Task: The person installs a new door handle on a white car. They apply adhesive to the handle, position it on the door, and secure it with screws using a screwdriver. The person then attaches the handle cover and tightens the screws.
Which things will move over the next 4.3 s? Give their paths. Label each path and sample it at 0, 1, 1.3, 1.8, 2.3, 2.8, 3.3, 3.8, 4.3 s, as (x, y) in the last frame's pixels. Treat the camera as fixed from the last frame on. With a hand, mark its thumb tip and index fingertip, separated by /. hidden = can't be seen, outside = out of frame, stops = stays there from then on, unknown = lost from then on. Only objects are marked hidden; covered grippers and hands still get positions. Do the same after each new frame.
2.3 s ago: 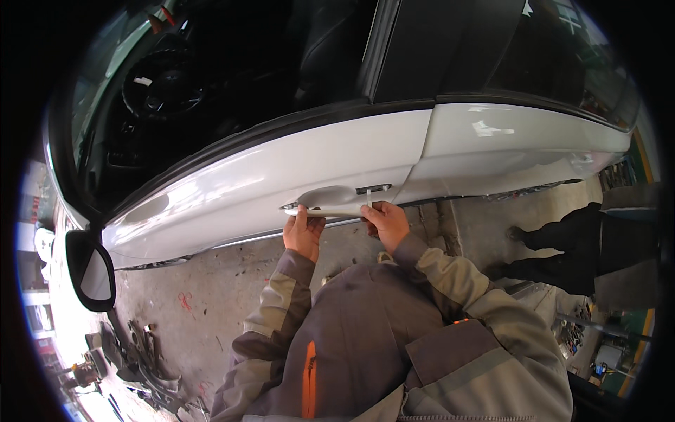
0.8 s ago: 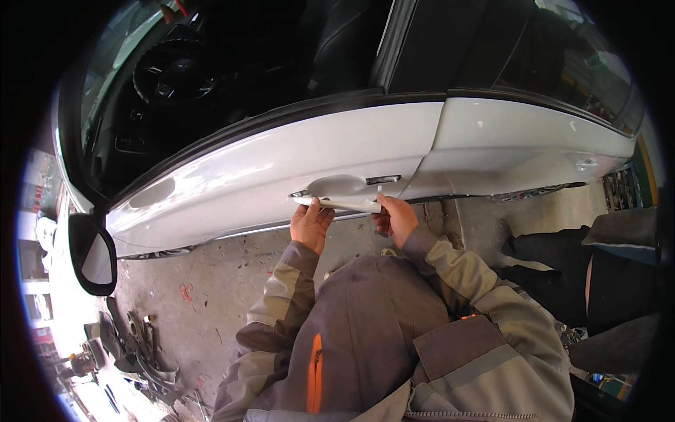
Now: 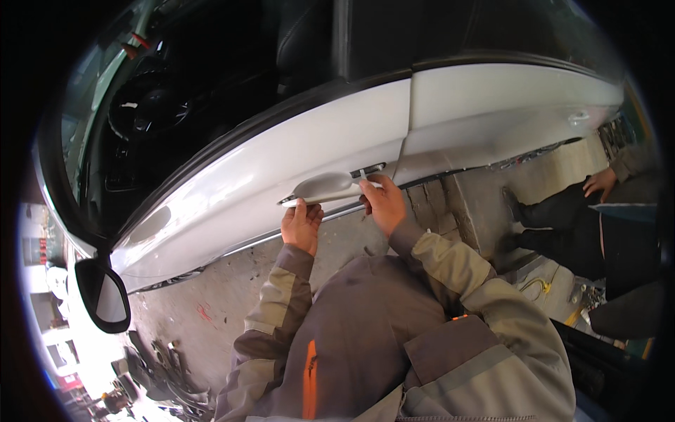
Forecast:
white car door handle: (329, 195) (311, 178) (305, 175) (301, 167) (304, 179) (322, 190) (324, 191) (323, 194) (325, 197)
left hand: (298, 198)/(306, 199) (270, 186)/(282, 194) (270, 188)/(287, 184) (267, 192)/(275, 186) (270, 191)/(280, 190) (288, 196)/(297, 203) (299, 194)/(314, 197) (331, 188)/(348, 193) (330, 192)/(342, 186)
right hand: (362, 182)/(364, 180) (333, 186)/(348, 170) (315, 204)/(345, 169) (314, 205)/(334, 174) (327, 196)/(339, 173) (358, 181)/(363, 182) (357, 184)/(369, 185) (359, 188)/(368, 187) (363, 190)/(373, 189)

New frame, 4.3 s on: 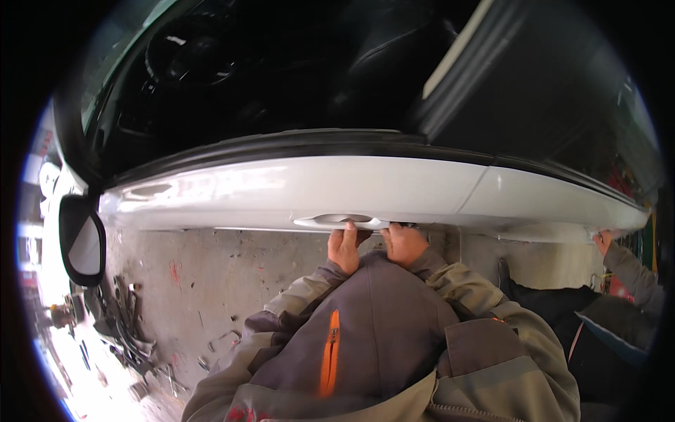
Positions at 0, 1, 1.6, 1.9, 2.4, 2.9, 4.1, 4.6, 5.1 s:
white car door handle: (340, 225) (334, 226) (337, 221) (347, 219) (339, 214) (342, 204) (332, 204) (277, 161) hidden
left hand: (347, 222)/(360, 219) (350, 244)/(346, 239) (368, 235)/(358, 214) (367, 232)/(360, 210) (342, 238)/(349, 214) (344, 214)/(339, 201) (342, 192)/(336, 188) (291, 161)/(283, 143) unknown
right hand: (380, 233)/(389, 234) (373, 233)/(381, 229) (374, 240)/(380, 232) (371, 232)/(377, 231) (358, 280)/(358, 277) (350, 320)/(348, 318) (366, 325)/(364, 325) (405, 297)/(405, 299) (414, 276)/(416, 279)

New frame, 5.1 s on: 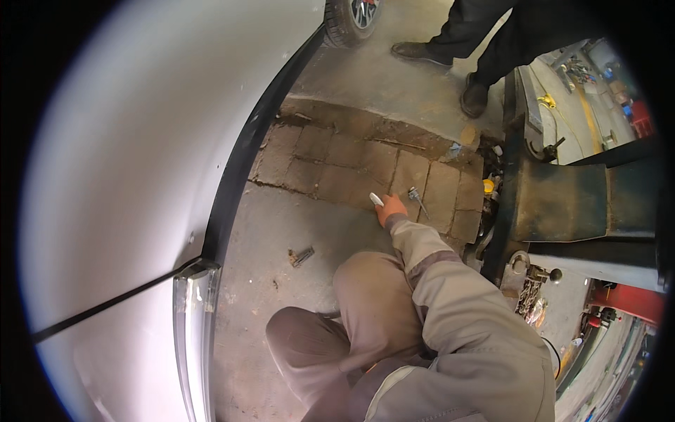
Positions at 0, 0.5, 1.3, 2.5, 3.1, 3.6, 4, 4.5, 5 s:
small white handle end cap: (377, 199) (417, 207) (383, 177) outside outside outside hidden hidden hidden
right hand: (377, 203)/(384, 200) (415, 196)/(420, 190) (378, 179)/(380, 173) outside unknown

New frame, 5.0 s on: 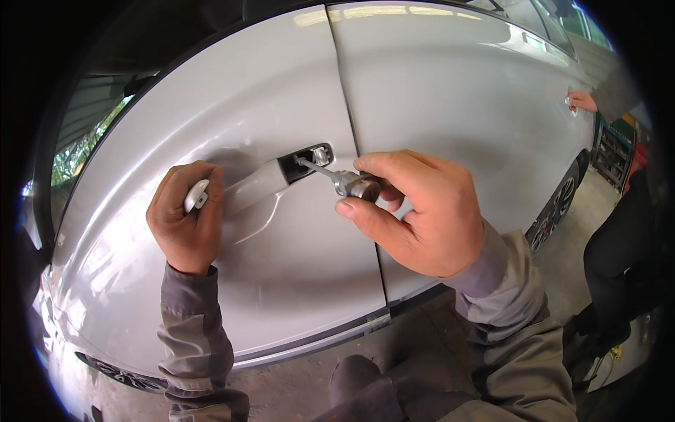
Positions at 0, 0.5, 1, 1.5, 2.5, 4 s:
white car door handle: (237, 196) (239, 196) (237, 197) (240, 194) (241, 193) (190, 222)
small white handle end cap: (196, 196) (198, 191) (203, 191) (203, 190) (202, 192) (281, 163)
metal lock cylinder with rod: (351, 185) (313, 169) (318, 171) (308, 167) (297, 167) (295, 162)
left hand: (216, 174)/(210, 174) (222, 175)/(215, 173) (226, 178)/(217, 172) (229, 178)/(218, 172) (236, 183)/(221, 170) (291, 174)/(281, 158)
right hand: (352, 206)/(358, 172) (309, 183)/(327, 160) (327, 192)/(327, 164) (324, 185)/(315, 160) (313, 176)/(311, 162) (342, 185)/(331, 169)

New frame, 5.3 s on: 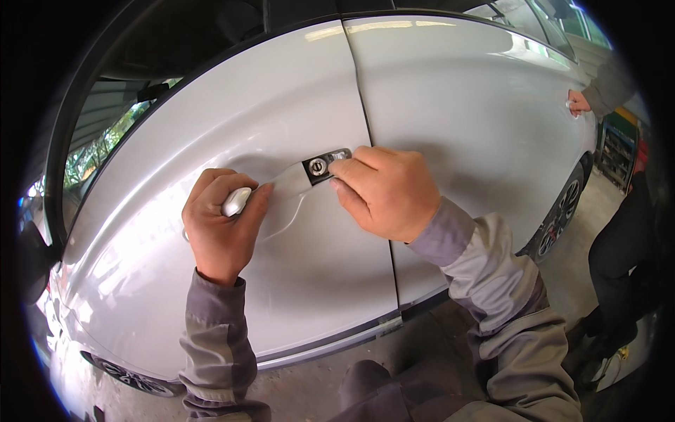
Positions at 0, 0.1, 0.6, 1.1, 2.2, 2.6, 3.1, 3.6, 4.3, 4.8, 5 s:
small white handle end cap: (236, 202) (237, 199) (260, 282) (277, 371) outside outside outside hidden hidden hidden hidden
left hand: (264, 190)/(252, 188) (264, 191)/(251, 188) (284, 265)/(270, 257) (257, 357)/(277, 360) outside/(312, 420) outside (308, 421)/(314, 420) outside outside unknown
right hand: (343, 184)/(338, 172) (347, 178)/(344, 169) (379, 190)/(388, 185) (458, 283)/(458, 275) (395, 378)/(393, 374) (392, 420)/(388, 420) (412, 377)/(413, 381) outside outside unknown

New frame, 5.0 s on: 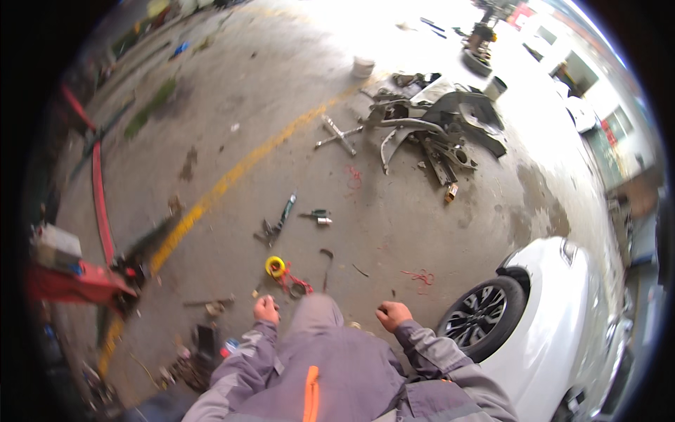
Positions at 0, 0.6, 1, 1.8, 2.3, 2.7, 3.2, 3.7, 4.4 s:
green-handled needle-nose pliers: (315, 214) (315, 214) (315, 219) (329, 220) (257, 335) outside outside outside outside
left hand: (267, 296)/(272, 300) (323, 234)/(322, 237) (319, 224)/(318, 228) (343, 222)/(336, 227) (296, 399)/(296, 397) outside outside unknown
right hand: (375, 314)/(377, 313) (408, 227)/(407, 224) (432, 203)/(427, 198) (352, 222)/(349, 229) (280, 335)/(272, 332) outside outside outside outside

